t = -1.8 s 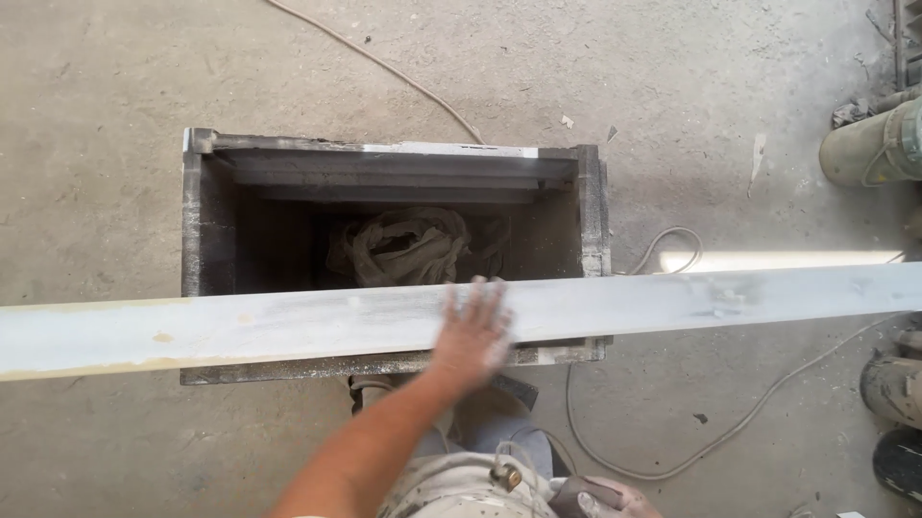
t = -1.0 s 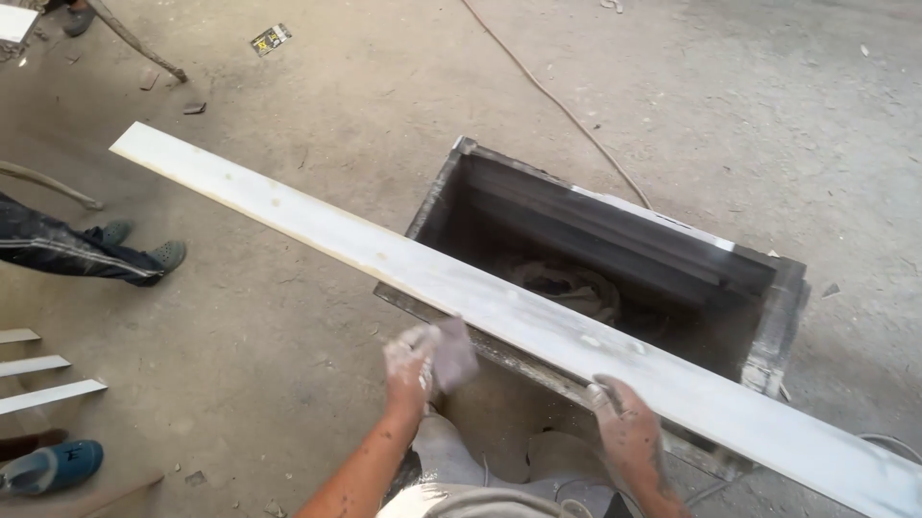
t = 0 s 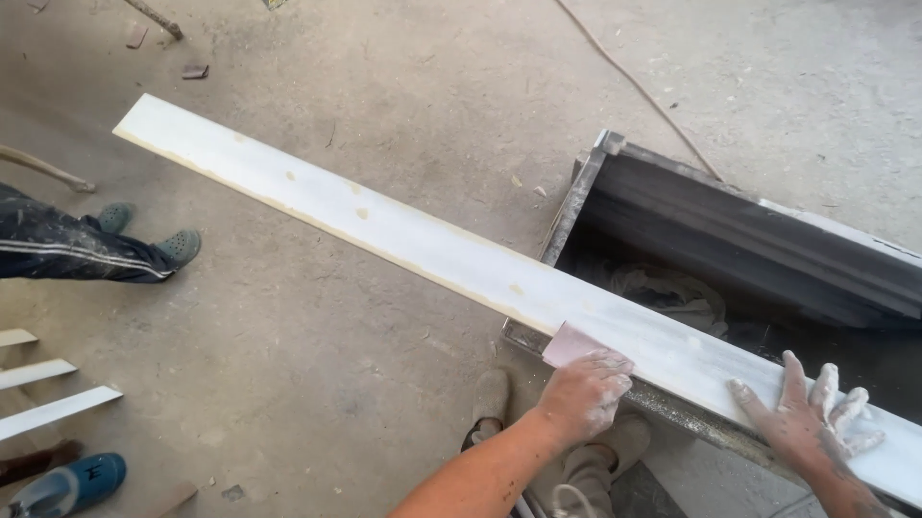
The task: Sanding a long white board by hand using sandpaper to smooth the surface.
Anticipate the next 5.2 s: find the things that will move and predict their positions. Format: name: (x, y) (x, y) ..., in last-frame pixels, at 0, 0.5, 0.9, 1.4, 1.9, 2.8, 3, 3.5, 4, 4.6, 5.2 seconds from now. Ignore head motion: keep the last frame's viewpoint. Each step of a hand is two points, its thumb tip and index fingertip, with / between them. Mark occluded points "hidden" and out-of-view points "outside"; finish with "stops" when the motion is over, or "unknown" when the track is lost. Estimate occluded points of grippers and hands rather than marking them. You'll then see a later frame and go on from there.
long white board: (569, 304) (567, 304) (558, 306) (556, 305) (558, 302) (553, 310) (551, 310) (554, 312) (543, 304) (541, 313) (546, 301)
pinkish folded sandpaper: (579, 350) (579, 347) (477, 311) (511, 325) (531, 329) (443, 299) (625, 363) (612, 350) (544, 310) (496, 313) (522, 305)
left hand: (594, 387)/(621, 376) (580, 374)/(605, 363) (503, 335)/(516, 321) (533, 351)/(545, 344) (552, 353)/(567, 339) (491, 318)/(499, 315) (634, 385)/(643, 383) (618, 372)/(638, 355) (556, 335)/(579, 320) (509, 317)/(527, 315) (536, 329)/(562, 320)

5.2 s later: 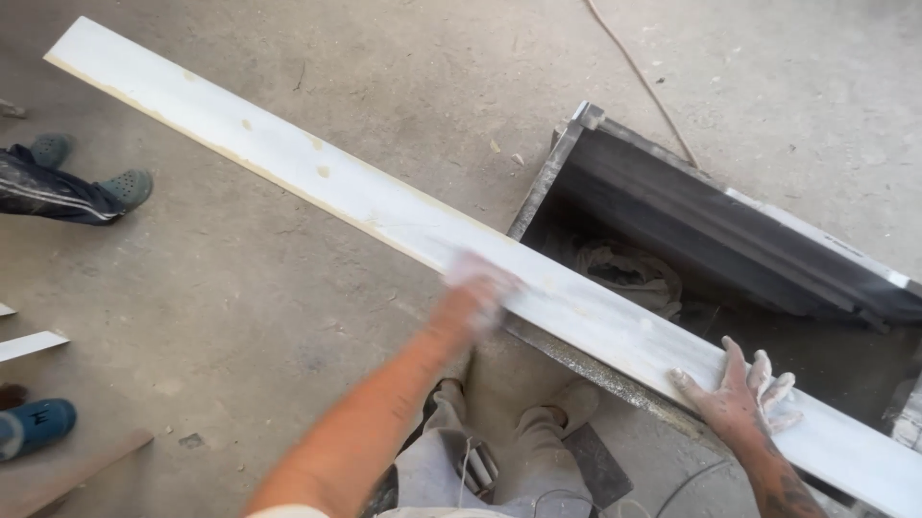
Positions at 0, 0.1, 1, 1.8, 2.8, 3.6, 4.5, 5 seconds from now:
pinkish folded sandpaper: (481, 276) (390, 247) (442, 264) (442, 261) (416, 257) (493, 283) (499, 273) (528, 299)
left hand: (493, 302)/(520, 294) (430, 267)/(451, 259) (465, 286)/(482, 265) (478, 301)/(474, 261) (449, 275)/(467, 257) (522, 296)/(528, 291) (524, 294)/(544, 293) (548, 308)/(568, 300)

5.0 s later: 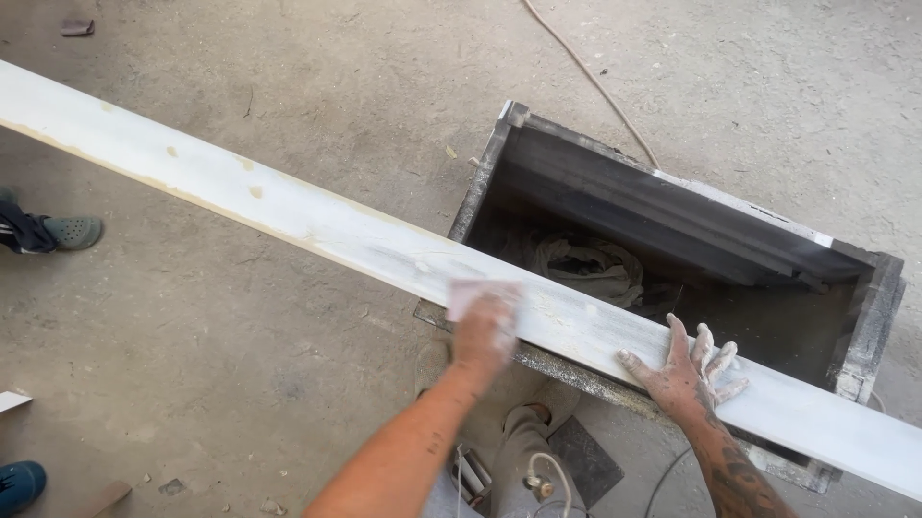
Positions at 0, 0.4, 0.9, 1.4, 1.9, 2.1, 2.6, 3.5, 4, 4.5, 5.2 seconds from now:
long white board: (461, 278) (475, 282) (541, 318) (547, 319) (550, 327) (554, 322) (547, 321) (552, 328) (549, 332) (544, 325) (535, 326)
pinkish folded sandpaper: (481, 301) (379, 257) (423, 266) (574, 313) (582, 327) (408, 255) (399, 249) (492, 272) (462, 270) (423, 250) (598, 322)
left hand: (501, 308)/(521, 297) (410, 270)/(419, 254) (454, 287)/(459, 285) (600, 339)/(604, 328) (617, 350)/(614, 332) (447, 268)/(455, 261) (441, 257)/(449, 253) (516, 299)/(525, 290) (500, 286)/(505, 278) (459, 265)/(471, 261) (626, 340)/(620, 331)
right hand: (619, 358)/(667, 321) (572, 359)/(617, 304) (616, 393)/(645, 326) (658, 375)/(691, 337) (677, 369)/(702, 350) (678, 369)/(702, 349) (688, 356)/(697, 356) (687, 359)/(700, 359) stops

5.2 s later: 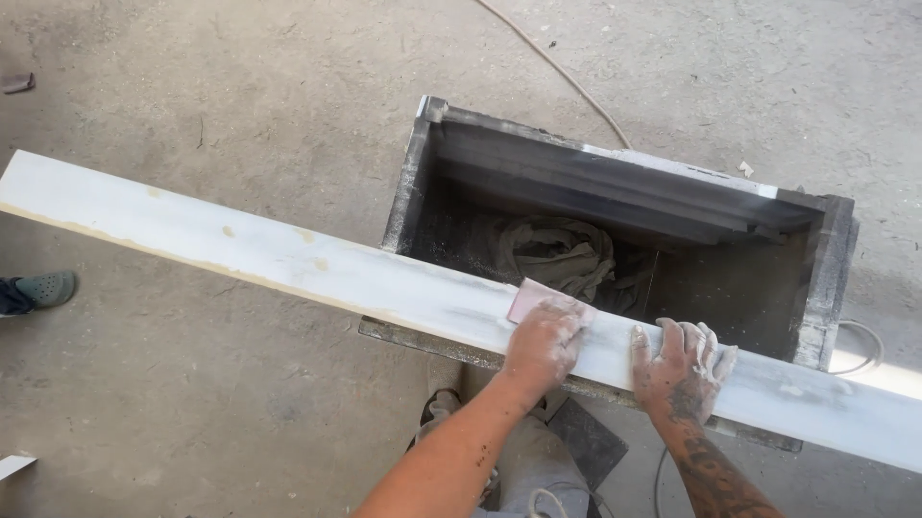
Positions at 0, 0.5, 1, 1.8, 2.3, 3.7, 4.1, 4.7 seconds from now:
long white board: (493, 315) (487, 311) (492, 313) (491, 312) (494, 311) (471, 303) (476, 307) (484, 309)
pinkish folded sandpaper: (546, 305) (547, 300) (470, 291) (486, 289) (438, 288) (349, 259) (451, 279) (406, 270)
left hand: (574, 321)/(571, 311) (574, 314)/(572, 302) (507, 306)/(511, 296) (512, 308)/(523, 299) (477, 297)/(482, 284) (373, 269)/(383, 262) (470, 288)/(477, 271) (424, 283)/(432, 262)
right hand: (641, 333)/(658, 328) (640, 330)/(656, 324) (634, 329)/(653, 324) (636, 329)/(654, 323) (639, 331)/(658, 328) (574, 308)/(586, 304) stops

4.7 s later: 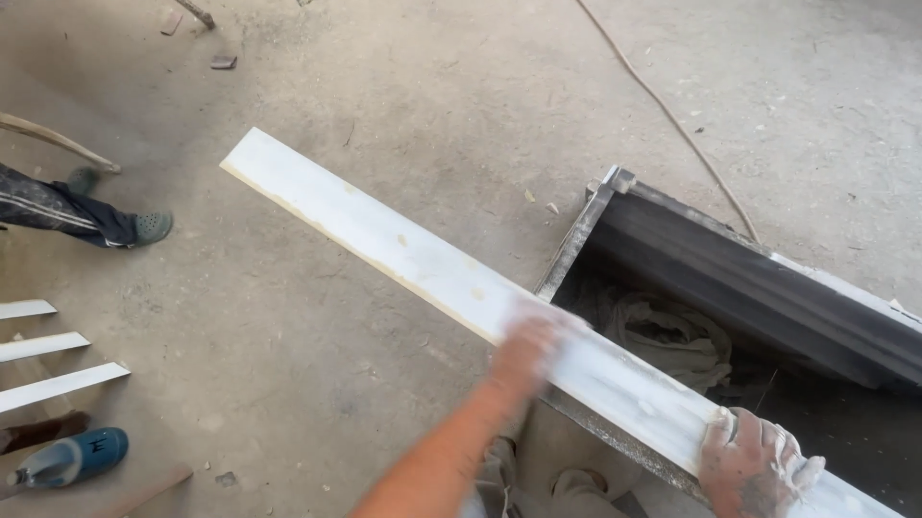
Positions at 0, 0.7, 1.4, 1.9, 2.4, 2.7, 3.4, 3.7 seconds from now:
long white board: (605, 378) (591, 366) (590, 367) (591, 363) (593, 367) (590, 362) stops
pinkish folded sandpaper: (542, 319) (495, 298) (444, 272) (421, 293) (485, 337) (602, 403) (540, 377) (510, 359)
left hand: (558, 338)/(568, 319) (518, 299)/(522, 300) (475, 279)/(487, 274) (441, 305)/(460, 301) (500, 347)/(516, 355) (611, 430)/(626, 416) (557, 396)/(569, 386) (526, 362)/(528, 362)

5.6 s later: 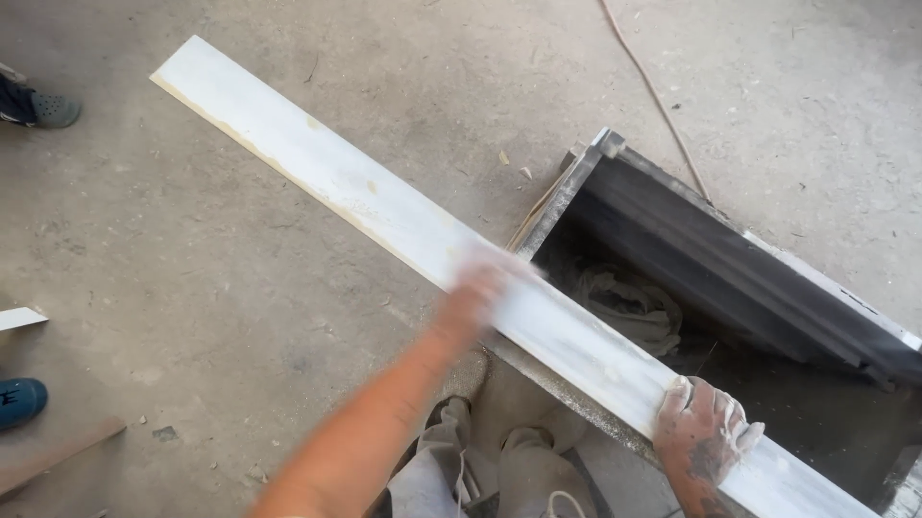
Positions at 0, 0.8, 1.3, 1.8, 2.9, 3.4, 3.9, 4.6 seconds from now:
long white board: (565, 335) (552, 338) (592, 365) (589, 359) (577, 359) (575, 367) stops
pinkish folded sandpaper: (496, 269) (421, 260) (458, 508) hidden (604, 468) (617, 435) (615, 438) (570, 408)
left hand: (494, 292)/(508, 284) (441, 276)/(448, 266) (490, 504)/(497, 482) unknown
right hand: (677, 386)/(678, 386) (673, 384)/(675, 383) (746, 478)/(798, 457) (453, 480)/(438, 464) (598, 471)/(575, 471) (624, 422)/(612, 426) (629, 433)/(618, 438) (582, 402)/(578, 395)

